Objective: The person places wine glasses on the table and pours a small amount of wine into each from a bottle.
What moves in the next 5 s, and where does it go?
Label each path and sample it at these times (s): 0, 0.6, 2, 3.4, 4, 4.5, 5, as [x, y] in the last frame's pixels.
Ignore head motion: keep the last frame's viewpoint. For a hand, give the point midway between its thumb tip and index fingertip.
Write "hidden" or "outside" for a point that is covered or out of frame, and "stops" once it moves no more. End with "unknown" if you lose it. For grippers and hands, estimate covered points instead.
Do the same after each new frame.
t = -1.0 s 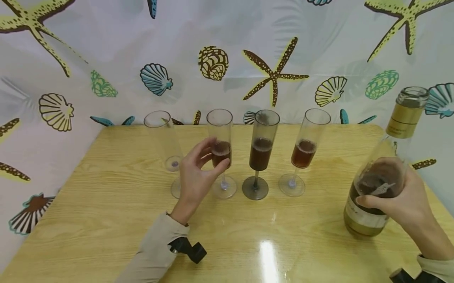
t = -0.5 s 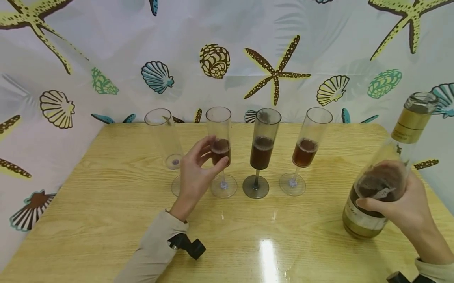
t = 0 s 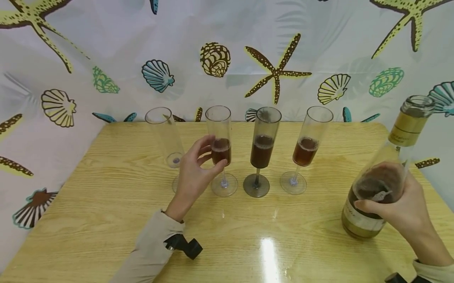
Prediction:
clear champagne flute: [172, 152] [172, 152] [172, 153] [228, 179] [234, 181] [238, 183] [239, 185]
wine bottle with gold foil neck: [382, 176] [383, 177] [383, 179] [379, 180] [366, 174] [363, 170] [368, 163]
left hand: [210, 148] [174, 172] [167, 150] [218, 175] [224, 176] [228, 178] [229, 178]
right hand: [337, 180] [337, 182] [336, 183] [336, 184] [336, 175] [331, 166] [336, 161]

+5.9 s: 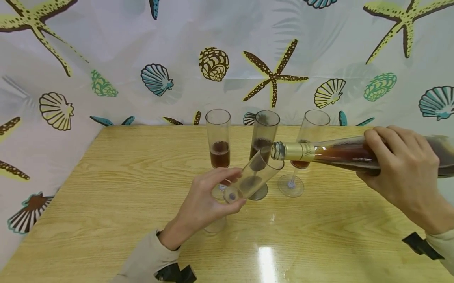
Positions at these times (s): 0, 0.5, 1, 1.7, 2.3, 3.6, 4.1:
clear champagne flute: [241, 188] [242, 188] [242, 187] [242, 186] [243, 187] [213, 178] [188, 166]
wine bottle with gold foil neck: [369, 154] [370, 150] [370, 149] [371, 149] [370, 153] [349, 168] [356, 170]
left hand: [231, 182] [231, 182] [232, 182] [231, 181] [233, 181] [203, 172] [181, 162]
right hand: [339, 151] [341, 145] [342, 143] [344, 145] [339, 151] [325, 170] [332, 172]

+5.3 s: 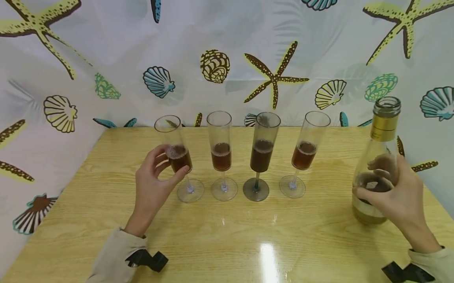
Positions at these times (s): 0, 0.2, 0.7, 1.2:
wine bottle with gold foil neck: [376, 169] [377, 160] [369, 144] [370, 145]
left hand: [172, 155] [169, 156] [165, 161] [163, 162]
right hand: [338, 172] [336, 164] [328, 149] [329, 147]

